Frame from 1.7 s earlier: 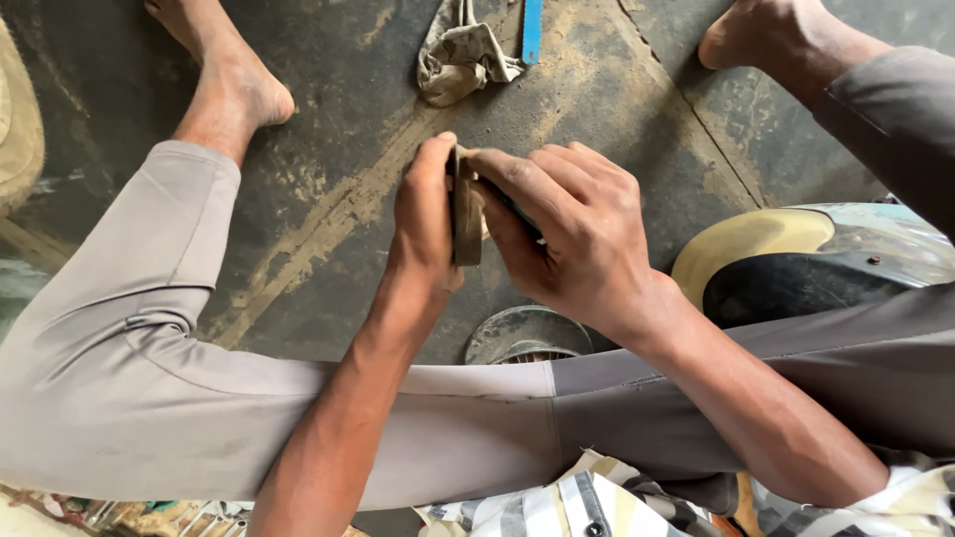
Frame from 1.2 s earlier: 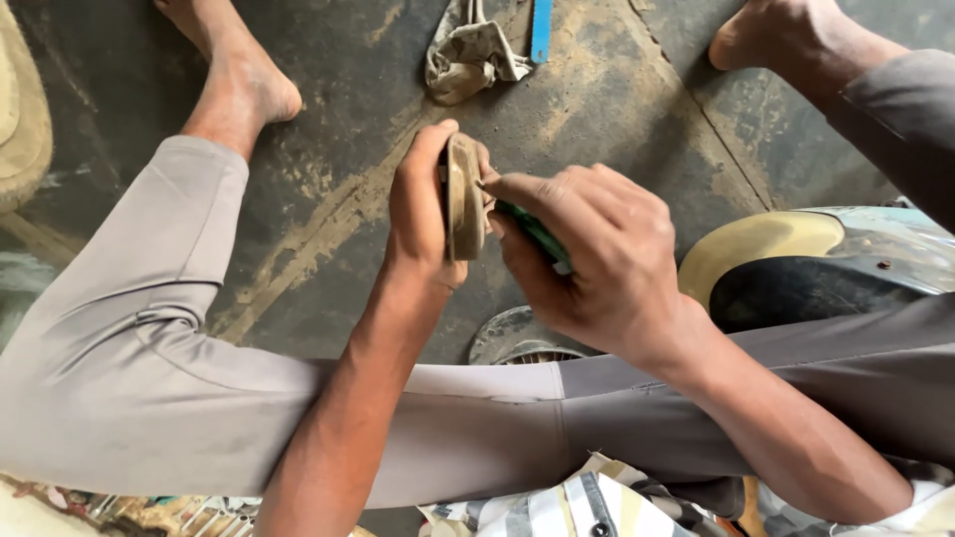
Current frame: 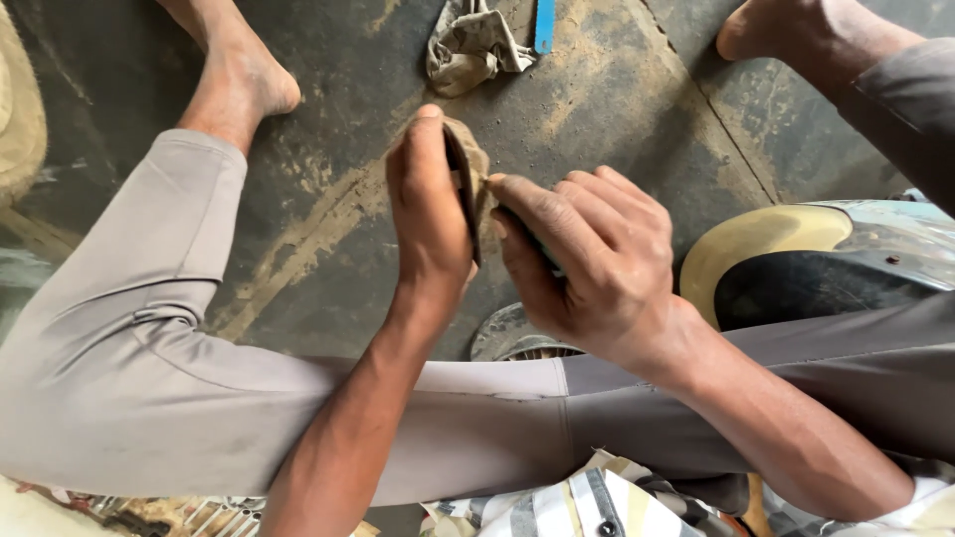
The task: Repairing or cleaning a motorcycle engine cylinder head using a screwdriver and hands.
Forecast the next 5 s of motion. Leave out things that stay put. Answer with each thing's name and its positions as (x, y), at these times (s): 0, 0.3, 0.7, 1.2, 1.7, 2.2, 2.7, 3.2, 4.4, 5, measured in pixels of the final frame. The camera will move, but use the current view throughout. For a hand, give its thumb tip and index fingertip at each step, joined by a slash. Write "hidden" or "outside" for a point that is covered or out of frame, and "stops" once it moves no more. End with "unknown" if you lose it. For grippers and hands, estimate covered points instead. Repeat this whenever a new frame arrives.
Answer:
dirty finned metal engine cover: (469, 186) (458, 177) (478, 184) (470, 182) (481, 196) (487, 199) (493, 192) (450, 169) (421, 181) (433, 161)
green-handled screwdriver: (527, 236) (524, 245) (540, 225) (532, 240) (540, 243) (613, 181) (552, 219) hidden hidden hidden
left hand: (420, 113)/(461, 161) (407, 101)/(450, 149) (424, 111)/(472, 154) (417, 111)/(462, 157) (448, 118)/(473, 174) (445, 117)/(488, 161) (484, 131)/(490, 155) (401, 95)/(451, 127) (344, 120)/(395, 132) (357, 130)/(407, 146)
right hand: (503, 212)/(500, 173) (500, 226)/(497, 190) (509, 196)/(514, 157) (507, 208)/(508, 170) (506, 217)/(507, 172) (574, 144)/(568, 130) (514, 192)/(516, 151) (492, 232)/(490, 195) (493, 270)/(484, 232) (487, 215)/(487, 175)

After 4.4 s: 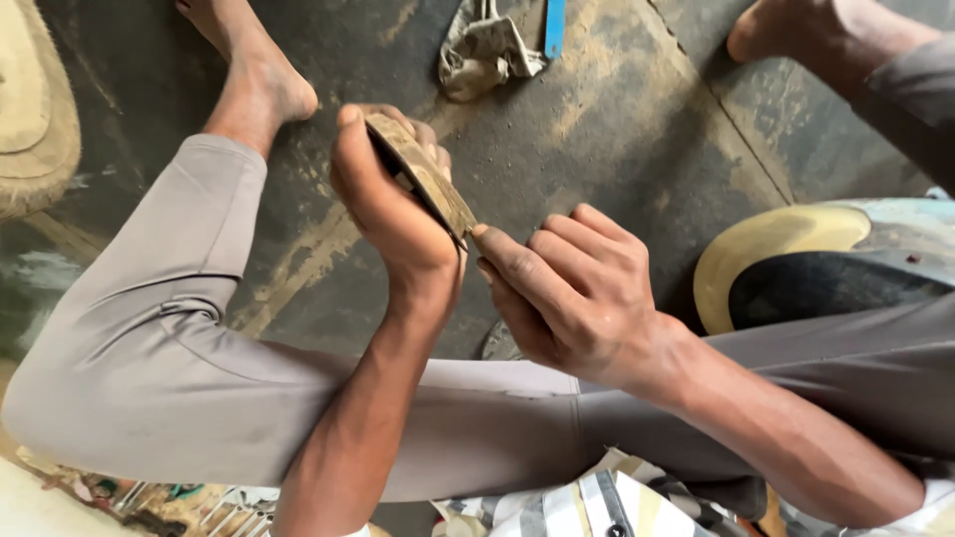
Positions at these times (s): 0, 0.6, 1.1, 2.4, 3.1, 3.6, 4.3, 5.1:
dirty finned metal engine cover: (422, 176) (432, 156) (436, 159) (461, 168) (444, 166) (433, 173) (430, 160) (454, 170)
green-handled screwdriver: hidden hidden hidden hidden hidden hidden (514, 235) (547, 188)
left hand: (345, 116)/(396, 128) (357, 126)/(407, 141) (361, 99)/(404, 130) (409, 104)/(445, 137) (393, 104)/(430, 140) (394, 98)/(436, 129) (353, 50)/(489, 109) (458, 91)/(503, 123)
right hand: (492, 262)/(481, 225) (483, 207)/(481, 167) (493, 248)/(471, 218) (497, 230)/(449, 208) (481, 245)/(441, 221) (480, 265)/(458, 251) (492, 238)/(478, 203) (516, 172)/(508, 133)

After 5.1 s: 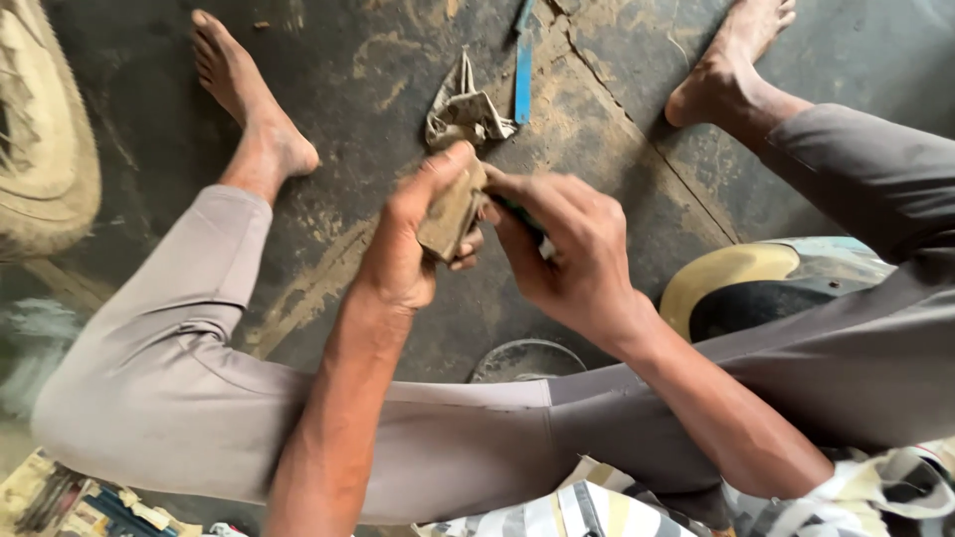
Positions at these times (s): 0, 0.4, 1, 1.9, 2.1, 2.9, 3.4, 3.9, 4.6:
dirty finned metal engine cover: (452, 210) (448, 208) (454, 214) (444, 217) (445, 232) (433, 227) (423, 217) (453, 229) (459, 226)
green-handled screwdriver: (521, 216) (523, 228) (524, 244) (521, 264) (563, 179) (542, 199) (526, 213) (516, 232) (513, 223)
left hand: (453, 151)/(489, 177) (444, 147)/(487, 176) (456, 158)/(501, 175) (439, 164)/(488, 170) (421, 182)/(489, 183) (414, 175)/(449, 190) (388, 164)/(448, 172) (428, 190)/(503, 170) (433, 179)/(504, 162)
right hand: (497, 207)/(488, 176) (501, 212)/(487, 193) (490, 234)/(488, 204) (487, 244)/(487, 216) (537, 155)/(543, 137) (485, 202)/(496, 178) (498, 217)/(515, 183) (495, 237)/(509, 195) (492, 232)/(510, 189)

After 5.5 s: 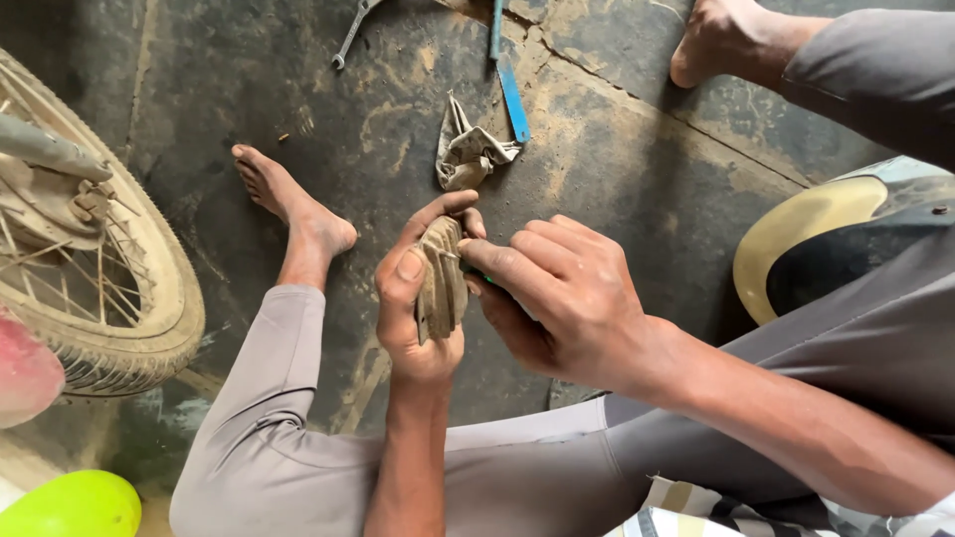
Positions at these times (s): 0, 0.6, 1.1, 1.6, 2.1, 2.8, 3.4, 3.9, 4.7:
dirty finned metal engine cover: (440, 279) (434, 279) (456, 288) (436, 279) (434, 284) (442, 280) (435, 285) (423, 288) (426, 294)
green-handled screwdriver: (489, 279) (510, 269) (525, 218) (489, 275) (490, 288) (496, 274) (490, 283) hidden hidden
left hand: (408, 257)/(467, 194) (403, 261)/(457, 198) (434, 286)/(478, 210) (405, 259)/(461, 194) (403, 264)/(464, 199) (406, 256)/(472, 195) (398, 259)/(459, 199) (391, 271)/(442, 199) (433, 311)/(412, 239)
right hand: (473, 285)/(467, 246) (489, 268)/(471, 227) (496, 203)/(489, 175) (477, 285)/(465, 247) (474, 296)/(461, 259) (477, 284)/(472, 246) (472, 289)/(463, 253) (471, 292)/(456, 247) (477, 329)/(457, 278)

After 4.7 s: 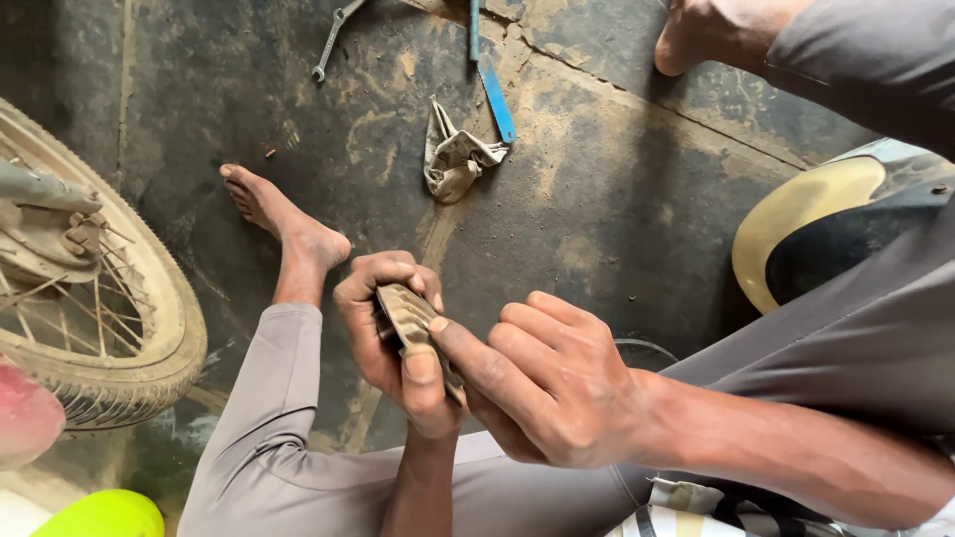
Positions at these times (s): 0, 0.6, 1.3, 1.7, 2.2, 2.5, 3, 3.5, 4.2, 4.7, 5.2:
dirty finned metal engine cover: (416, 331) (424, 343) (432, 352) (433, 348) (441, 350) (439, 350) (436, 350) (438, 336) (434, 329) (427, 337) (422, 337)
green-handled screwdriver: hidden hidden hidden hidden (512, 386) (495, 386) hidden hidden hidden (500, 363) (500, 365)
left hand: (421, 354)/(401, 270) (438, 368)/(407, 274) (440, 383)/(430, 281) (442, 383)/(440, 279) (446, 390)/(442, 274) (453, 384)/(443, 276) (434, 391)/(470, 284) (443, 360)/(443, 266) (445, 343)/(446, 264) (440, 369)/(420, 260) (442, 365)/(424, 260)
right hand: (473, 362)/(445, 318) (473, 375)/(456, 324) (472, 386)/(459, 338) (479, 385)/(453, 335) (497, 377)/(478, 338) (500, 380)/(474, 341) (511, 383)/(461, 343) (494, 361)/(462, 327) (491, 352)/(453, 316) (489, 357)/(466, 316) (491, 361)/(460, 326)

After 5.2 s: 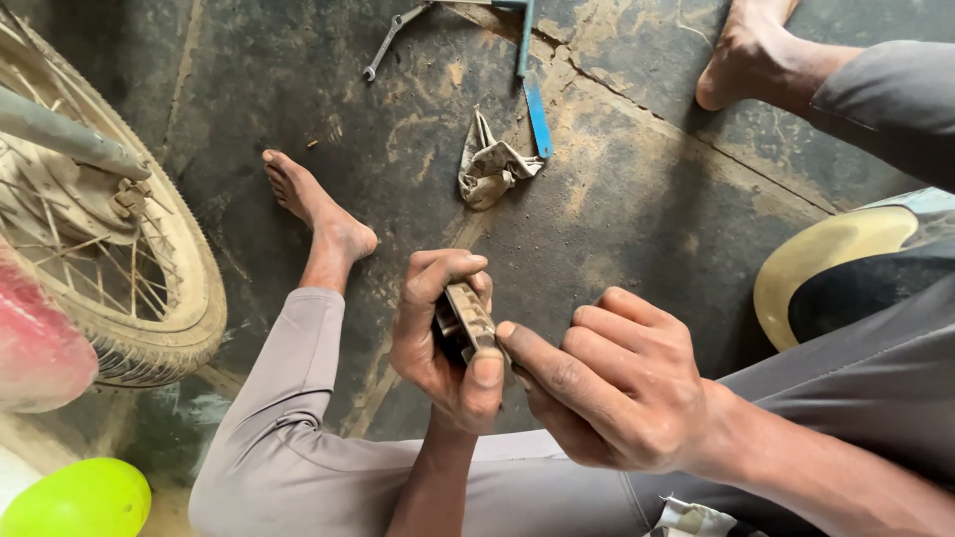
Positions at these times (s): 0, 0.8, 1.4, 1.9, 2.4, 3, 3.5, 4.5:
dirty finned metal engine cover: (469, 328) (470, 340) (466, 334) (467, 324) (460, 305) (455, 299) (458, 298) (445, 292)
green-handled screwdriver: (545, 363) (545, 364) (517, 381) (521, 364) (524, 349) (524, 346) (525, 336) hidden
left hand: (492, 356)/(472, 255) (441, 351)/(473, 263) (435, 347)/(468, 263) (431, 313)/(489, 245) (434, 267)/(495, 241) (428, 260)/(487, 238) (431, 259)/(491, 237) (425, 256)/(470, 234)
right hand: (531, 359)/(512, 320) (529, 356)/(520, 316) (519, 375)/(498, 343) (523, 334)/(488, 296) (521, 352)/(482, 322) (511, 357)/(483, 330) (509, 333)/(487, 314) (483, 339)/(470, 313)

